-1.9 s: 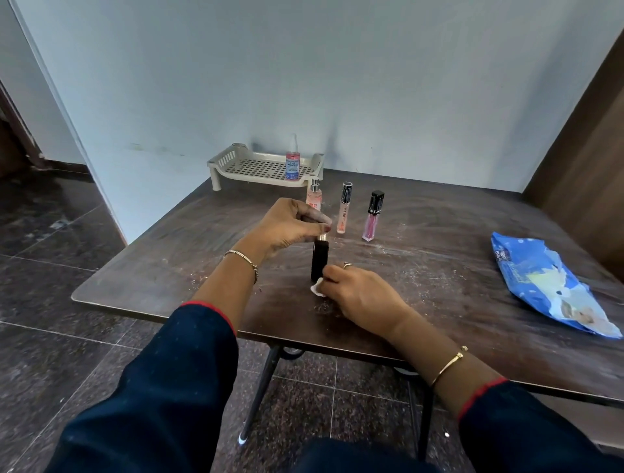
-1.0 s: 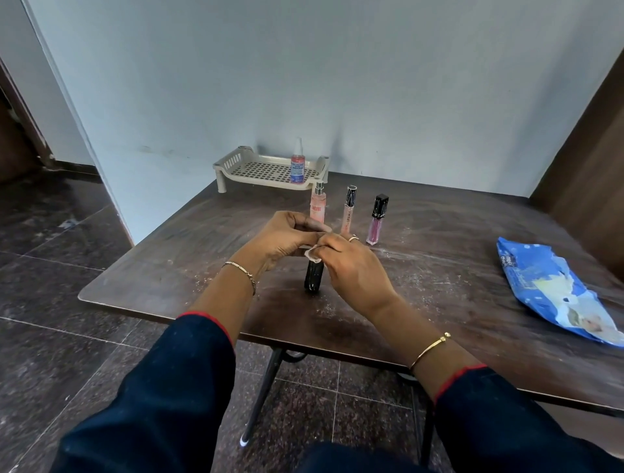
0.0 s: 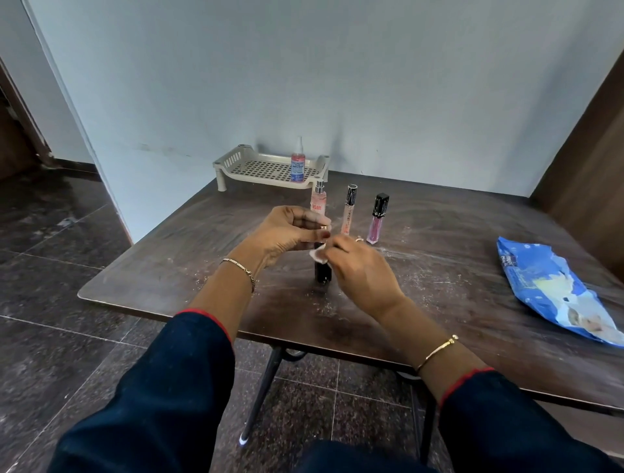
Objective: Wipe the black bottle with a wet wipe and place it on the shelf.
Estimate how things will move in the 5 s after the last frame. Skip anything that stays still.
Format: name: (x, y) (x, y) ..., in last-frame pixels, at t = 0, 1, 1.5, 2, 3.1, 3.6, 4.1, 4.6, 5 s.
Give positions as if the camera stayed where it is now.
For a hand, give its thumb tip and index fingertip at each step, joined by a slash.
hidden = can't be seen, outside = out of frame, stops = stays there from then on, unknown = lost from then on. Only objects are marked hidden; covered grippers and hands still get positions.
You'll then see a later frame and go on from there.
black bottle with gold top: (323, 266) (324, 255) (324, 257) (317, 282) (292, 323) (295, 310) (319, 293) (332, 286) (333, 283)
white wet wipe: (318, 255) (324, 267) (327, 279) (349, 262) (290, 305) (310, 294) (349, 282) (344, 288) (337, 284)
left hand: (328, 237)/(329, 224) (331, 235)/(332, 224) (333, 235)/(333, 224) (326, 258)/(329, 251) (303, 330)/(282, 317) (295, 325)/(282, 321) (297, 293)/(304, 275) (330, 265)/(330, 246) (333, 256)/(335, 243)
right hand: (327, 262)/(319, 256) (337, 277)/(329, 272) (343, 284)/(333, 278) (362, 267)/(356, 262) (306, 301)/(290, 301) (320, 296)/(310, 293) (355, 282)/(347, 275) (349, 291)/(344, 283) (352, 294)/(339, 285)

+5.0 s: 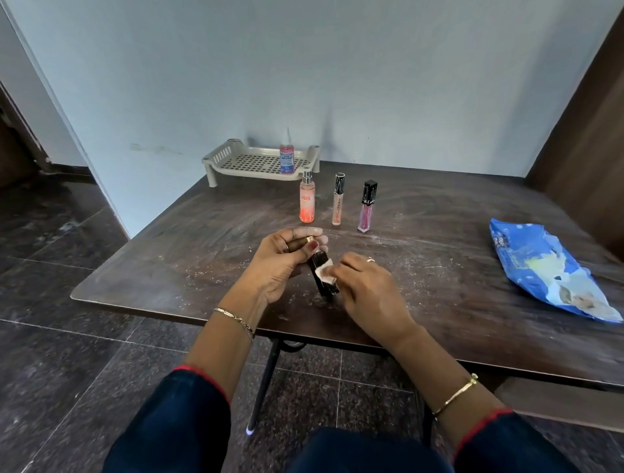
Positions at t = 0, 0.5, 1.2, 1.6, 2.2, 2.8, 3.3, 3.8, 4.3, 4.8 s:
black bottle with gold top: (322, 272) (325, 274) (325, 272) (324, 271) (325, 271) (313, 285) (312, 274) stops
white wet wipe: (326, 273) (323, 257) (330, 260) (333, 289) (341, 296) (314, 275) (321, 271) (318, 280) (319, 296) (319, 288)
right hand: (342, 282)/(328, 274) (336, 266)/(323, 259) (337, 267)/(329, 261) (344, 299)/(337, 297) (349, 301)/(342, 300) (318, 279)/(310, 268) (325, 272)/(322, 276) (326, 282)/(322, 285) (329, 297)/(322, 303) (321, 290)/(321, 289)

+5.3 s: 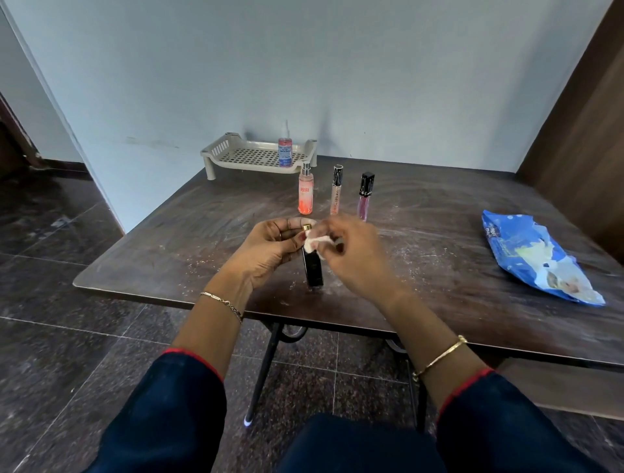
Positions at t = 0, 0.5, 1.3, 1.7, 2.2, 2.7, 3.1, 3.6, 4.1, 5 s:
black bottle with gold top: (312, 264) (313, 255) (315, 263) (314, 258) (310, 260) (304, 251) (308, 253) (321, 249) (313, 243) (313, 246)
white wet wipe: (314, 243) (310, 282) (319, 257) (320, 276) (312, 245) (308, 249) (316, 276) (328, 225) (329, 258) (312, 226)
left hand: (308, 239)/(315, 226) (312, 236)/(319, 224) (321, 241)/(329, 228) (314, 238)/(323, 226) (311, 229)/(319, 227) (302, 224)/(308, 223) (306, 223)/(313, 223) (309, 223)/(319, 217) (297, 220)/(306, 214) (304, 210)/(319, 203)
right hand: (317, 245)/(311, 237) (320, 276)/(312, 277) (328, 255)/(328, 258) (331, 283)/(325, 284) (317, 244)/(311, 240) (316, 242)/(313, 251) (324, 275)/(319, 280) (331, 228)/(328, 219) (335, 262)/(333, 263) (319, 227)/(311, 221)

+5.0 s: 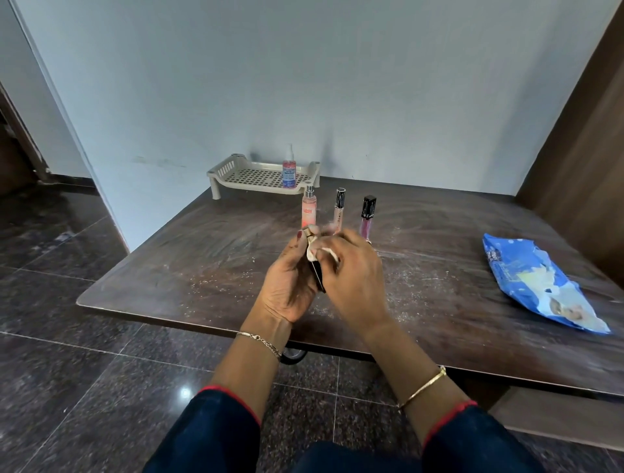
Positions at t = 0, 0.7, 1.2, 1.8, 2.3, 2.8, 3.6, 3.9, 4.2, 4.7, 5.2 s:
black bottle with gold top: (316, 269) (317, 268) (310, 254) (308, 256) (313, 248) (316, 262) (313, 256) (315, 259) (313, 254) (340, 270) (341, 269)
white wet wipe: (315, 250) (320, 249) (314, 278) (313, 286) (317, 270) (316, 246) (323, 277) (342, 254) (318, 286) (344, 241) (339, 248)
left hand: (307, 234)/(322, 227) (321, 230)/(329, 223) (298, 229)/(327, 231) (305, 235)/(329, 227) (296, 226)/(336, 230) (298, 232)/(337, 235) (302, 234)/(334, 233) (301, 232)/(338, 230) (302, 232)/(336, 230) (342, 255)/(355, 255) (354, 277)/(354, 256)
right hand: (322, 250)/(314, 245) (324, 247)/(319, 239) (326, 282)/(316, 273) (325, 289)/(314, 285) (328, 269)/(320, 266) (327, 243)/(314, 234) (336, 290)/(325, 275) (356, 263)/(348, 249) (332, 293)/(318, 282) (352, 244)/(344, 232) (353, 261)/(344, 252)

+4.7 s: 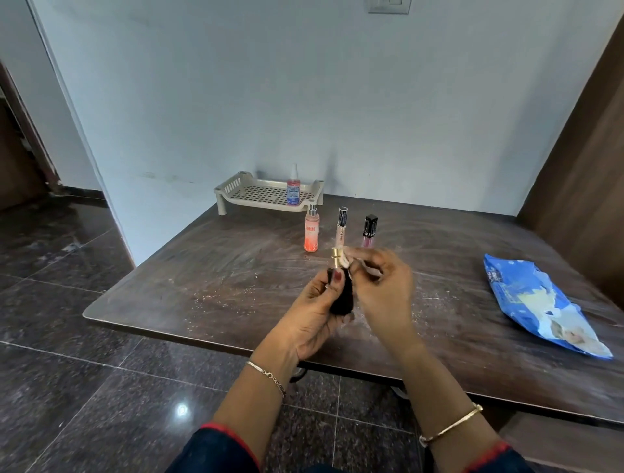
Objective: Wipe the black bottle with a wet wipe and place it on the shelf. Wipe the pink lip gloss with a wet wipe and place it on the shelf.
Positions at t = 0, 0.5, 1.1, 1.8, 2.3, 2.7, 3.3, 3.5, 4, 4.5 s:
black bottle with gold top: (340, 289) (341, 287) (344, 277) (326, 286) (289, 204) (275, 170) (275, 190) stops
white wet wipe: (345, 259) (340, 265) (350, 257) (340, 300) stops
left hand: (342, 273)/(355, 274) (354, 295)/(354, 274) (362, 281)/(361, 273) (333, 275)/(333, 278) (295, 199)/(292, 194) (276, 168)/(273, 161) (277, 188)/(273, 179) (278, 189)/(271, 169) (316, 185)/(309, 171) (367, 214)/(371, 205)
right hand: (352, 263)/(345, 251) (354, 279)/(345, 270) (364, 264)/(355, 255) (351, 279)/(342, 270) (298, 176)/(286, 171) (287, 145)/(268, 139) (289, 158)/(279, 156) (293, 156)/(282, 155) (324, 174)/(313, 168) (385, 230)/(390, 218)

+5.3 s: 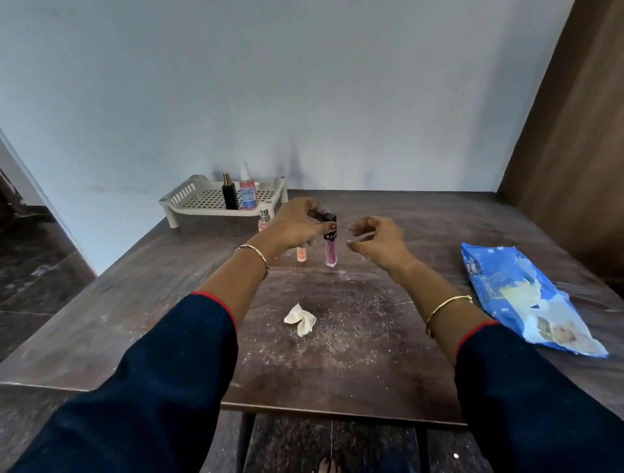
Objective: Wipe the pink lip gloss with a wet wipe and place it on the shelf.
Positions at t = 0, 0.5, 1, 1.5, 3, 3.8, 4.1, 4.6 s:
white wet wipe: (300, 320) (293, 321) (286, 295) (271, 265) (239, 285) (247, 295) (240, 300) (255, 323)
pink lip gloss with black cap: (331, 241) (261, 282) (247, 294) (249, 296) (243, 294) stops
left hand: (334, 227)/(328, 218) (249, 255)/(248, 251) (247, 269)/(244, 244) (247, 283)/(249, 254) (231, 261)/(239, 255) (243, 263)/(241, 261) (243, 264)/(240, 264) (240, 259)/(234, 260)
right hand: (347, 246)/(350, 230) (292, 330)/(285, 311) (291, 299)/(286, 296) (280, 271)/(265, 258) (252, 288)/(242, 282) (261, 293)/(247, 290) (258, 297)/(244, 294) (273, 322)/(259, 322)

